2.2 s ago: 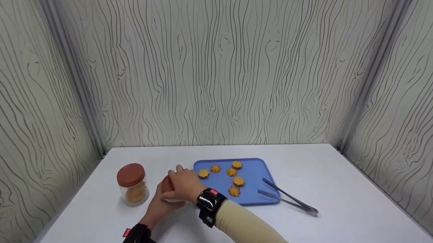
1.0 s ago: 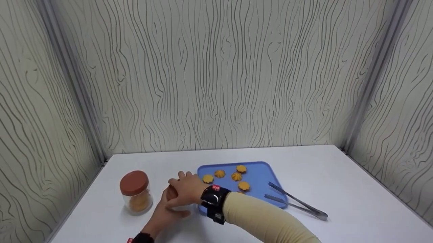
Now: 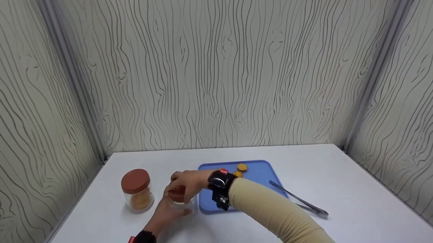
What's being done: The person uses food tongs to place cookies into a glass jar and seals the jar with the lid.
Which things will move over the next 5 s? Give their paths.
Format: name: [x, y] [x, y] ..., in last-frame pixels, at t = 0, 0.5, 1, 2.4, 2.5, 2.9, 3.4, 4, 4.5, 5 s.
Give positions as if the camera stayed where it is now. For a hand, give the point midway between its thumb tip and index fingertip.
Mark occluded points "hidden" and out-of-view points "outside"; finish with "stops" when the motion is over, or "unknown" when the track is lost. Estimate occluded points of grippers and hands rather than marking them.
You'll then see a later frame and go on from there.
red-brown jar lid: [179, 188] [181, 185] [197, 177] [228, 172] [229, 171] [239, 170] [245, 169] [254, 168] [263, 167] [272, 168]
right hand: [181, 204] [183, 195] [196, 186] [228, 179] [230, 179] [238, 177] [244, 176] [254, 176] [261, 174] [271, 175]

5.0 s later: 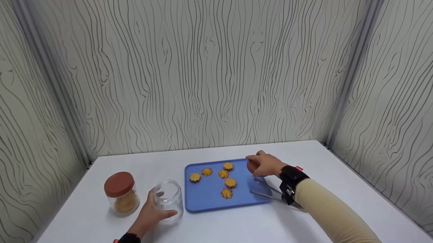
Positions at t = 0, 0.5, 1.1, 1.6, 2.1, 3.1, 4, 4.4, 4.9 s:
red-brown jar lid: [256, 165] [262, 166] [271, 166] [275, 168] [277, 173] [279, 178] stops
right hand: [255, 172] [261, 171] [270, 173] [274, 174] [275, 178] [278, 178] [278, 192] [280, 202] [283, 206]

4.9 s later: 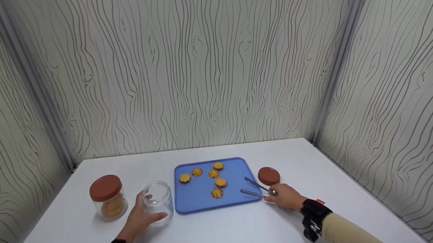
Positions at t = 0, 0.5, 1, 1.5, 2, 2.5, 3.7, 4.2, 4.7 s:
metal food tongs: [267, 193] [265, 190] [253, 186] [245, 187] [241, 187] [241, 183] [242, 177] [240, 176] [235, 176]
flat flower-shaped cookie: [221, 182] [221, 182] [221, 182] [221, 182] [220, 181] [221, 177] [221, 168] [218, 166] [213, 166]
right hand: [272, 204] [272, 201] [258, 197] [250, 198] [244, 197] [245, 194] [248, 188] [245, 186] [241, 187]

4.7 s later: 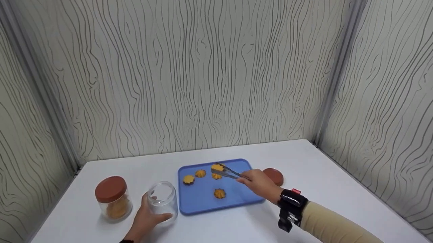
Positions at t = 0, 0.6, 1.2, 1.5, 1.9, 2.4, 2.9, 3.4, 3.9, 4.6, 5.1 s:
metal food tongs: [239, 177] [230, 177] [223, 176] [215, 177] [211, 179] [205, 181] [200, 182] [195, 185] [188, 187] [203, 184] [213, 184]
flat flower-shaped cookie: [217, 167] [207, 169] [199, 168] [191, 170] [186, 172] [180, 174] [176, 176] [170, 179] [163, 182] [166, 216] [166, 216]
right hand: [245, 188] [235, 188] [230, 188] [223, 189] [219, 191] [213, 192] [211, 193] [205, 195] [196, 198] [211, 196] [221, 196]

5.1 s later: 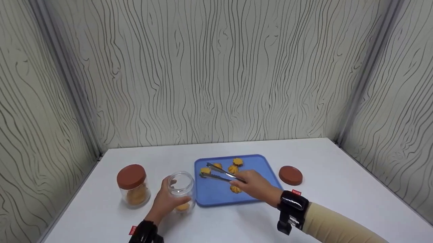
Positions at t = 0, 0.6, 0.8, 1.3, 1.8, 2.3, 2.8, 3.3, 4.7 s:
metal food tongs: [231, 178] [241, 179] [244, 180] [250, 182] [255, 189] [257, 192] [258, 195] [258, 194] [251, 176]
ridged swirl cookie: [235, 189] [235, 189] [235, 189] [235, 189] [235, 189] [235, 189] [236, 187] [235, 187] [227, 165]
right hand: [238, 191] [248, 192] [252, 192] [255, 195] [259, 201] [260, 203] [262, 206] [262, 206] [255, 188]

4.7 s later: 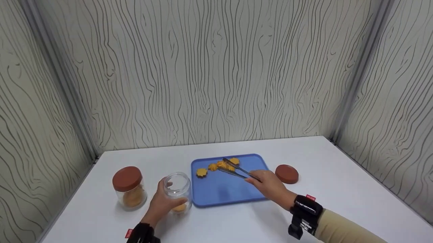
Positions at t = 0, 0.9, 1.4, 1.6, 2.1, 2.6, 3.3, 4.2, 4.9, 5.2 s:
metal food tongs: [247, 175] [230, 173] [221, 176] [218, 177] [210, 180] [205, 183] [203, 183] [218, 181] [231, 179] [237, 178]
ridged swirl cookie: [223, 165] [204, 163] [194, 166] [191, 168] [182, 174] [178, 176] [178, 200] stops
right hand: [251, 187] [235, 183] [228, 188] [225, 189] [219, 192] [211, 193] [209, 195] [224, 193] [235, 189] [240, 188]

